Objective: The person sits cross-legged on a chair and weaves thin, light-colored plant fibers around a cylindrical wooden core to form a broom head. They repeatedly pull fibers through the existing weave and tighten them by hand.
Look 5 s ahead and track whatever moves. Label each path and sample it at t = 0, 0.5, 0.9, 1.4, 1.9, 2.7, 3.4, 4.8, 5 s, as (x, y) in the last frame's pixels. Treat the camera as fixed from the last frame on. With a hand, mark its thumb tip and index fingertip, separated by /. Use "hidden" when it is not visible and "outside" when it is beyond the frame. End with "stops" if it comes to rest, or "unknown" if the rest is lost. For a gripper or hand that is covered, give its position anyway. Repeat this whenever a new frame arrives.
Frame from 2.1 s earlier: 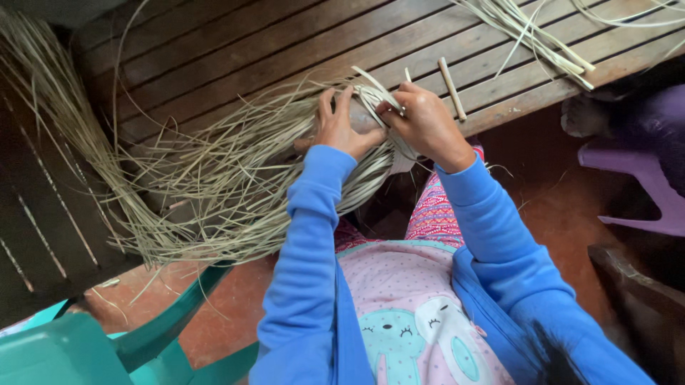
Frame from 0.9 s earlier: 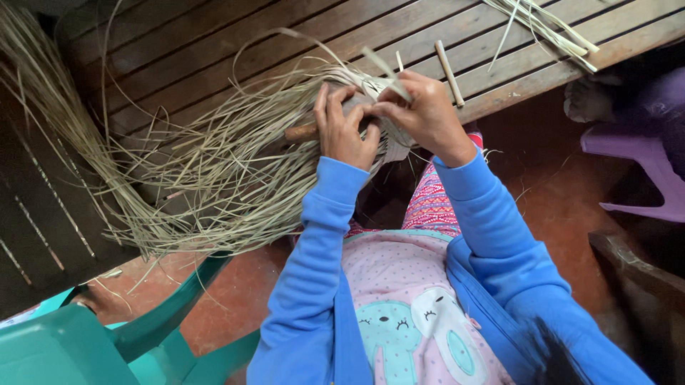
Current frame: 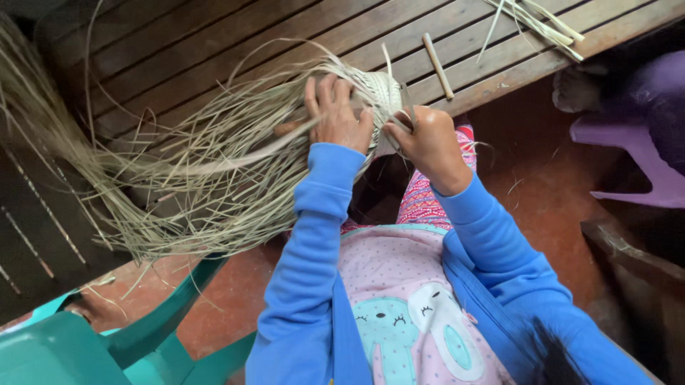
left hand: (368, 113)/(349, 89) (369, 113)/(358, 106) (370, 114)/(353, 106) (373, 110)/(366, 105) (367, 109)/(363, 101) (368, 104)/(352, 105) (370, 106)/(359, 103) (341, 71)/(342, 64) (255, 46)/(252, 45)
right hand: (389, 125)/(402, 123) (378, 120)/(389, 119) (373, 106)/(379, 96) (375, 79)/(376, 46) (364, 101)/(372, 93) (389, 108)/(402, 101) (367, 97)/(373, 91) unknown

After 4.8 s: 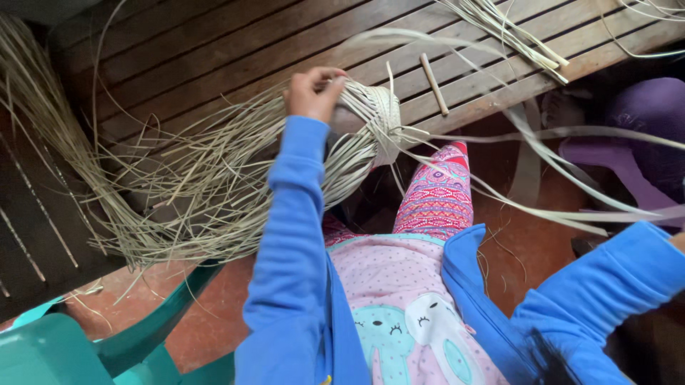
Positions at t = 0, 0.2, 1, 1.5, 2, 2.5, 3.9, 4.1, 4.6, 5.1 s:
left hand: (344, 83)/(345, 77) (263, 57)/(260, 57) (356, 140)/(356, 122) (328, 158)/(330, 153) (197, 232)/(180, 213) outside/(377, 378) (340, 158)/(333, 155) (339, 148)/(330, 148) (350, 89)/(350, 96) (290, 125)/(282, 123)

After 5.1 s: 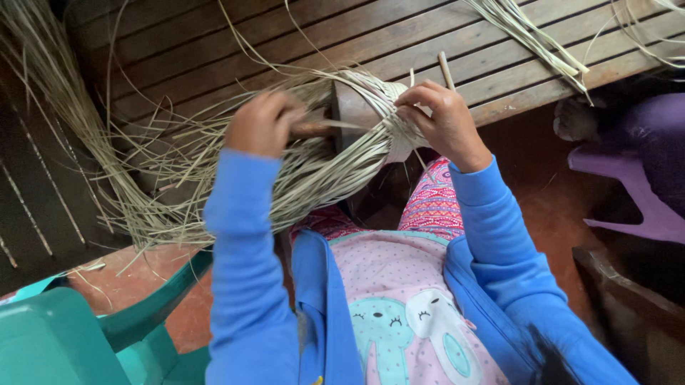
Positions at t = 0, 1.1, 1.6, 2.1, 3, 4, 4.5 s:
left hand: (304, 116)/(297, 113) (388, 99)/(384, 97) (379, 95)/(378, 97) (211, 223)/(205, 218) (379, 124)/(346, 90) (378, 121)/(331, 89) (381, 120)/(355, 95)
right hand: (398, 108)/(398, 104) (394, 108)/(399, 102) (393, 107)/(397, 105) (401, 110)/(390, 112) (394, 100)/(397, 86) (389, 136)/(399, 129) (392, 130)/(398, 119)

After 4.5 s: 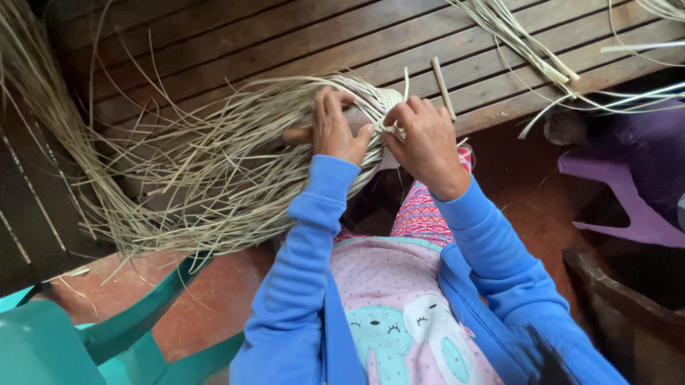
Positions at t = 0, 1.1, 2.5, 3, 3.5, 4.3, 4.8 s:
left hand: (374, 127)/(348, 102) (372, 128)/(360, 111) (373, 125)/(340, 91) (372, 124)/(344, 97) (379, 131)/(328, 96) (376, 124)/(366, 117) (378, 125)/(367, 117)
right hand: (386, 138)/(391, 127) (381, 121)/(382, 103) (394, 138)/(405, 124) (388, 140)/(403, 138) (386, 125)/(405, 126) (381, 110)/(390, 99) (383, 132)/(397, 121)

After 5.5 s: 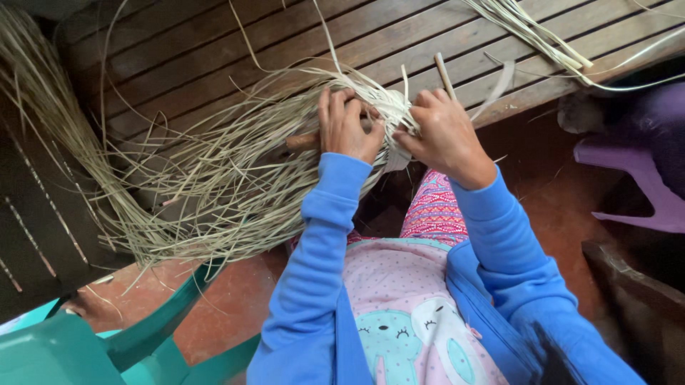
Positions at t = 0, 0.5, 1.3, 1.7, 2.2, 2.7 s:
left hand: (378, 125)/(365, 118) (383, 120)/(376, 120) (381, 120)/(357, 103) (382, 120)/(364, 114) (381, 118)/(364, 116) (379, 115)/(374, 111)
right hand: (397, 134)/(414, 127) (390, 109)/(397, 102) (405, 121)/(416, 112) (401, 134)/(411, 132) (402, 125)/(416, 108) (396, 105)/(377, 76)

